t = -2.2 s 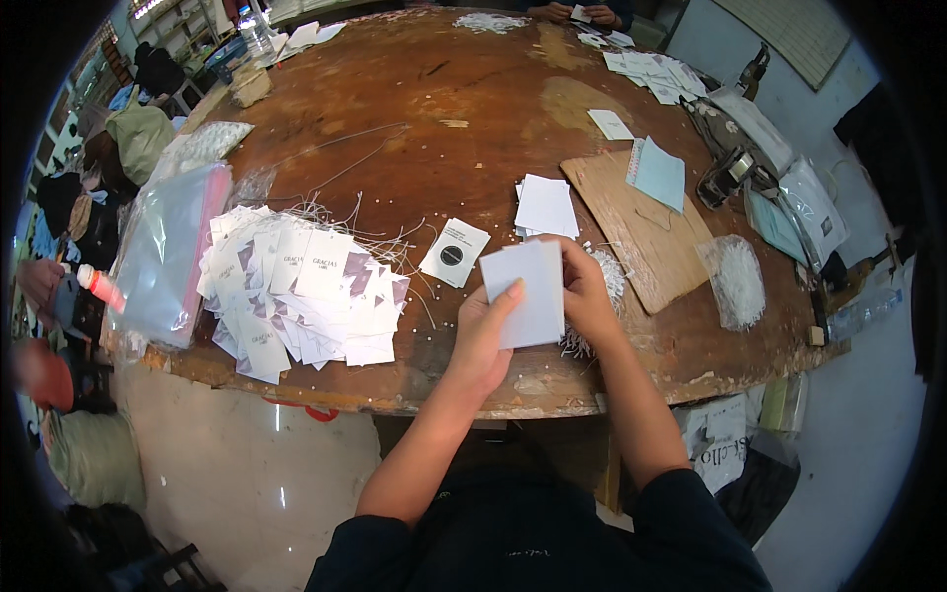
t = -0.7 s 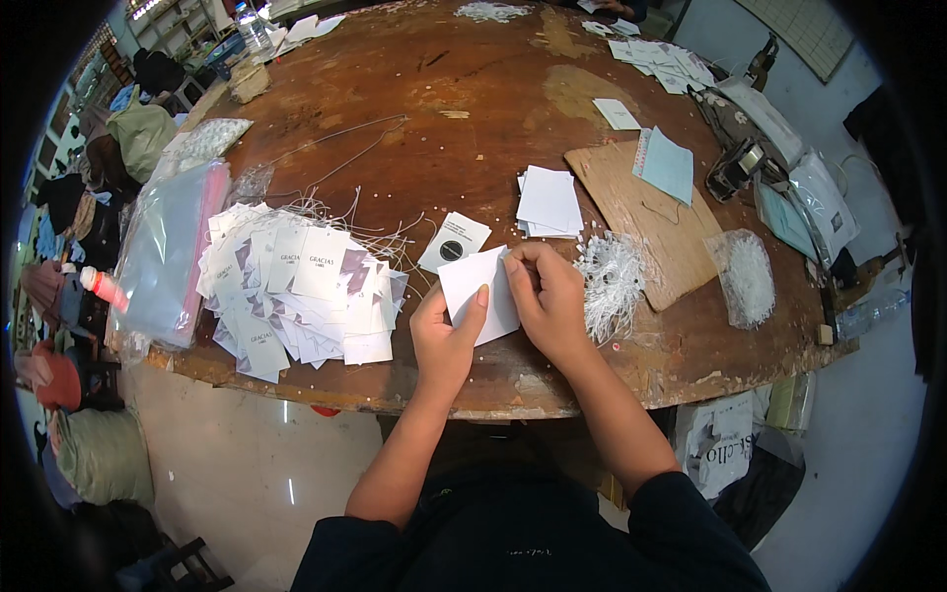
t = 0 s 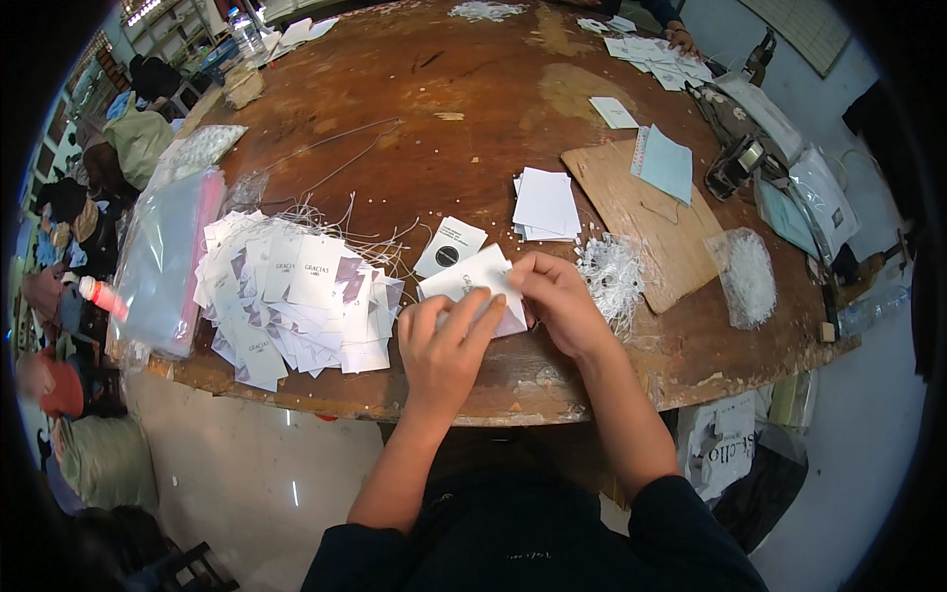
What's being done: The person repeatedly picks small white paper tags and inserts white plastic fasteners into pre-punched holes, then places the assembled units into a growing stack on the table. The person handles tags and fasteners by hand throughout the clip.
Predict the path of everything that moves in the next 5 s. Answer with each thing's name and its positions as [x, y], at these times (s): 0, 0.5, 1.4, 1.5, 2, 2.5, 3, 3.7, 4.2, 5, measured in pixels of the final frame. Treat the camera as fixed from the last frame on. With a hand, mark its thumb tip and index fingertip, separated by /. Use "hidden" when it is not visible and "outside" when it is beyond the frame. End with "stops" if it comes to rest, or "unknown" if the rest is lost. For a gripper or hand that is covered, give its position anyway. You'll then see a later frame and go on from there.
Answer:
white and purple tag set: [473, 289] [310, 274] [278, 276] stops
tag with black circle: [450, 249] [450, 249] [453, 250] [453, 249] [421, 237] [454, 244] [437, 250] [469, 260] [483, 257] [482, 262]
white and purple paper tag: [547, 203] [547, 203] [536, 206] [536, 206] [537, 197] [536, 201] [528, 196] [468, 280] stops
left hand: [482, 322]/[497, 304] [366, 282]/[340, 255] [461, 269]/[435, 231] [460, 270]/[435, 233] [418, 241]/[421, 223] [466, 261]/[434, 232] [432, 250]/[446, 240] [458, 267]/[473, 260] [451, 265]/[478, 265] [463, 273]/[467, 258]
right hand: [508, 274]/[512, 284] [533, 220]/[548, 204] [515, 236]/[537, 187] [515, 236]/[537, 188] [518, 225]/[537, 191] [517, 231]/[535, 195] [509, 233]/[527, 175] [504, 237]/[489, 235] [498, 245]/[493, 249] [495, 248]/[490, 248]

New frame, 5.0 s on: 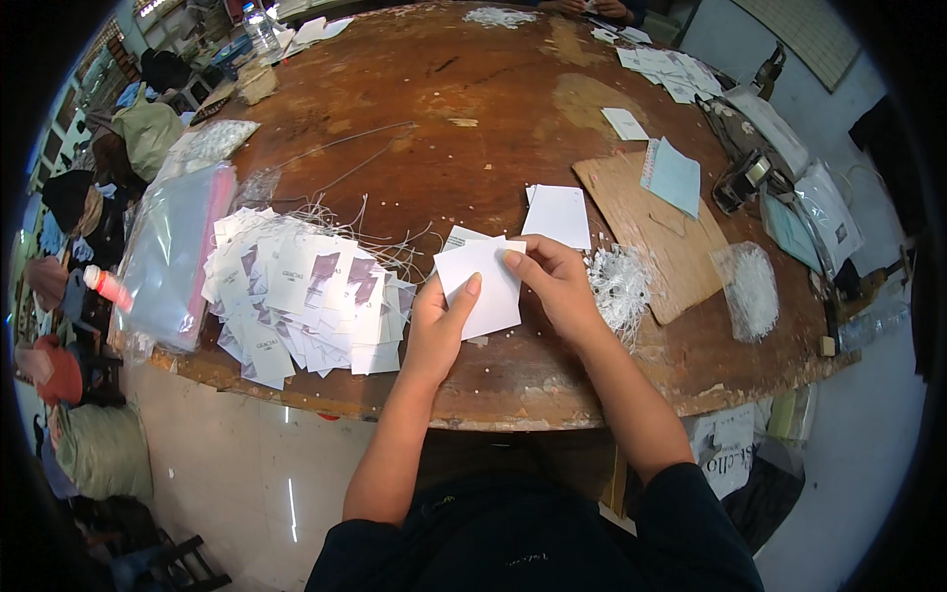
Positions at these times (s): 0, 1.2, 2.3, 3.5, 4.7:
tag with black circle: [496, 269] [489, 278] [466, 265] [492, 290] hidden
white and purple paper tag: [479, 287] [479, 293] [455, 288] [490, 305] hidden
white string fastener: hidden [658, 241] [523, 261] [524, 274] hidden
left hand: [475, 278]/[478, 264] [475, 279]/[481, 268] [446, 276]/[454, 261] [490, 319]/[497, 288] [484, 268]/[447, 234]
right hand: [507, 255]/[502, 255] [663, 232]/[658, 224] [555, 254]/[546, 270] [520, 273]/[510, 276] [539, 243]/[574, 215]

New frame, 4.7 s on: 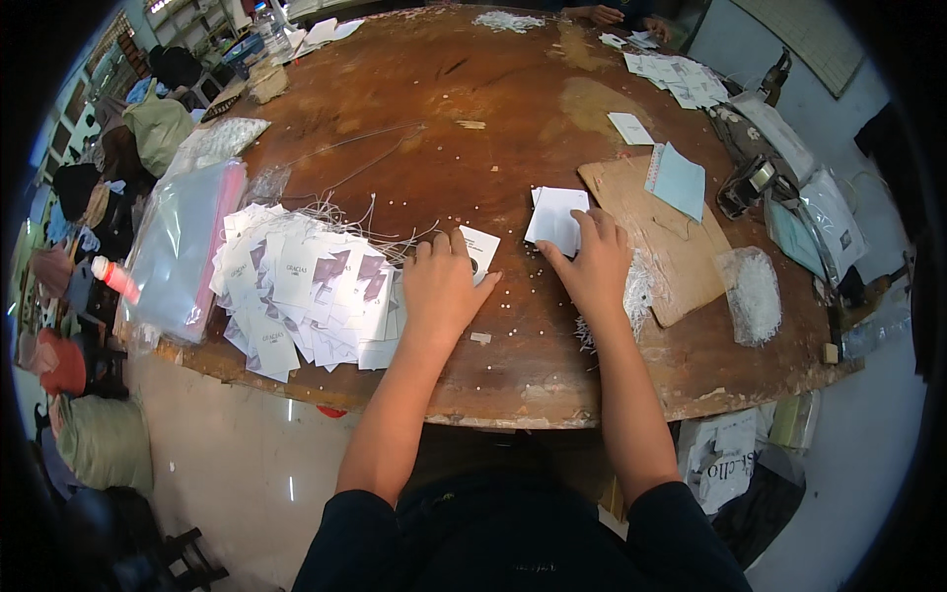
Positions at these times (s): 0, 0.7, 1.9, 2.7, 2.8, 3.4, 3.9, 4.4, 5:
tag with black circle: [475, 253] [470, 251] [480, 244] [475, 254] [473, 254] [472, 261] [471, 267] [485, 282] [507, 297]
white and purple paper tag: [558, 219] [559, 217] [470, 266] [463, 275] [462, 275] [463, 282] [462, 288] [474, 301] [491, 315]
left hand: [488, 268]/[453, 234] [480, 267]/[447, 239] [465, 254]/[467, 238] [463, 259]/[466, 247] [459, 258]/[461, 246] [460, 265]/[458, 250] [460, 267]/[460, 252] [473, 284]/[472, 269] [490, 297]/[492, 277]
right hand: [544, 244]/[578, 217] [547, 247]/[567, 217] [473, 327]/[473, 284] [474, 333]/[478, 289] [480, 332]/[485, 288] [590, 269]/[594, 264] [602, 266]/[602, 252] [584, 286]/[583, 276] [652, 240]/[657, 227]

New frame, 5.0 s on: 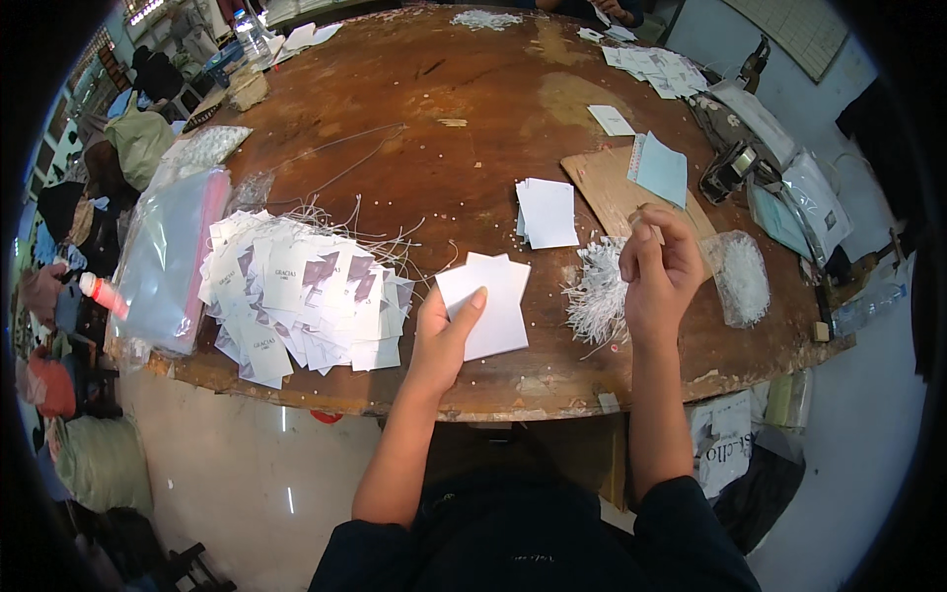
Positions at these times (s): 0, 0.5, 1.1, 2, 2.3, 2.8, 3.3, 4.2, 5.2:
tag with black circle: [499, 289] [493, 300] [477, 283] [480, 298] [476, 287] hidden hidden hidden hidden
white and purple paper tag: [484, 308] [479, 325] [463, 306] [477, 305] [469, 304] [325, 284] hidden hidden hidden
white string fastener: [641, 219] [588, 252] [524, 290] [503, 268] [512, 281] hidden hidden hidden hidden
left hand: [480, 291]/[480, 271] [471, 307]/[480, 285] [460, 290]/[457, 276] [487, 310]/[483, 277] [484, 316]/[500, 291] [337, 308]/[334, 271] [659, 403]/[683, 381] [689, 453]/[695, 456] [699, 445]/[708, 441]
right hand: [639, 226]/[642, 213] [491, 285]/[488, 256] [595, 252]/[597, 275] [505, 274]/[506, 273] [509, 276]/[511, 289] [531, 250]/[525, 264] [672, 406]/[679, 401] [699, 426]/[724, 419] [689, 420]/[706, 414]

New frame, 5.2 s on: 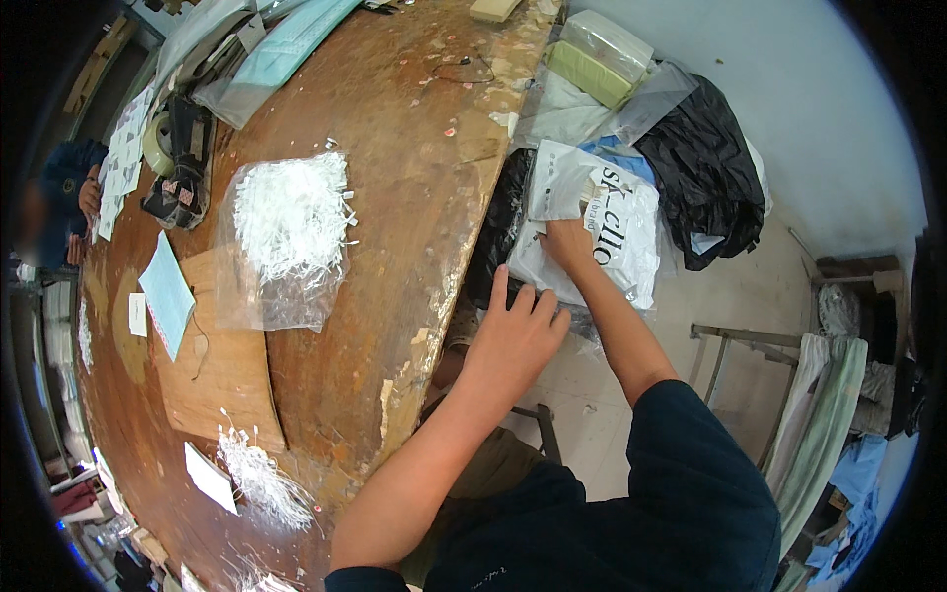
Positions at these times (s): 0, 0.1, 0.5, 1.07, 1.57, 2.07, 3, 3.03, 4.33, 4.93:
stack of black-circle tags: hidden hidden hidden hidden hidden [584, 258] [158, 438] [159, 434] [141, 419] [202, 516]
stack of black-circle tags: hidden hidden hidden hidden [565, 227] [651, 253] [139, 369] [139, 367] [133, 382] [133, 382]
left hand: [545, 333]/[551, 313] [545, 332]/[550, 314] [542, 333]/[548, 316] [540, 333]/[546, 314] [538, 325]/[544, 299] [565, 293]/[543, 231] [150, 428]/[150, 431] [151, 424]/[152, 427] [166, 389]/[131, 399] [227, 486]/[186, 501]
right hand: [540, 238]/[547, 207] [539, 227]/[551, 193] [533, 223]/[543, 181] [540, 229]/[544, 190] [565, 256]/[572, 216] [658, 276]/[641, 230] [129, 374]/[140, 334] [132, 374]/[142, 335] [226, 492]/[202, 464] [239, 486]/[214, 459]

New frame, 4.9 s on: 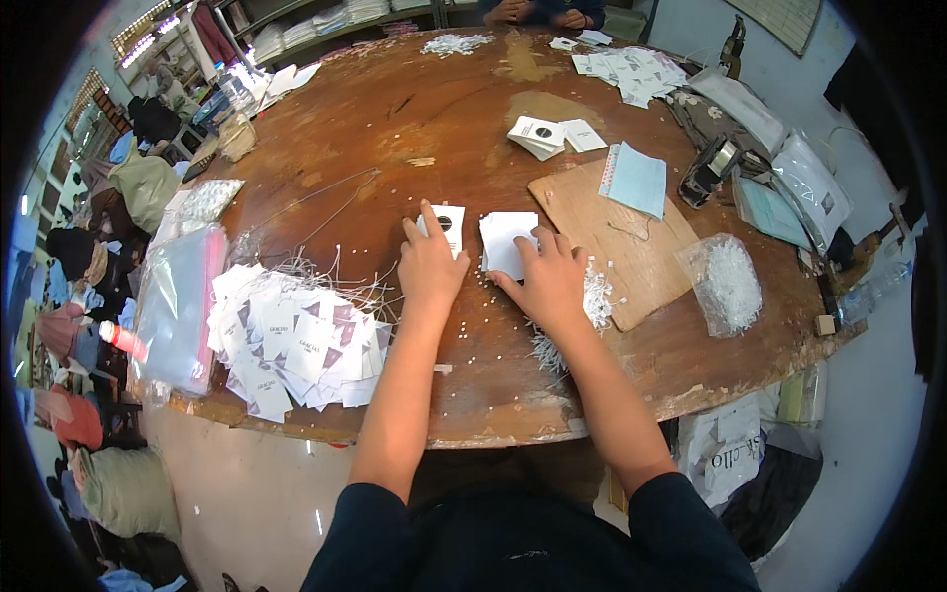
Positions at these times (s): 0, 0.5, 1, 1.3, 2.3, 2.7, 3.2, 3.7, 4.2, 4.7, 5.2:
stack of black-circle tags: [441, 229] [442, 242] [442, 242] [442, 242] [442, 242] [442, 242] [442, 242] [442, 242] [442, 242] [426, 243] [450, 215]
tag with black circle: hidden [445, 226] [421, 237] [424, 258] [462, 308] [469, 305] [472, 294] [450, 226] hidden hidden hidden
white paper tag with hole: [509, 241] [509, 241] [507, 238] [487, 232] [452, 332] [448, 331] [465, 322] [403, 301] [391, 322] stops
left hand: [462, 253]/[418, 200] [466, 242]/[409, 220] [441, 248]/[415, 233] [418, 272]/[413, 255] [435, 321]/[450, 306] [431, 324]/[440, 310] [438, 323]/[452, 312] [381, 303]/[393, 305] [377, 334]/[385, 338] stops
right hand: [500, 275]/[523, 245] [504, 276]/[522, 250] [509, 274]/[518, 257] [496, 284]/[500, 257] [479, 302]/[475, 302] [483, 300]/[478, 299] [485, 288]/[483, 289] [463, 217]/[466, 194] [470, 243]/[405, 244] [459, 257]/[419, 229] [424, 224]/[455, 182]

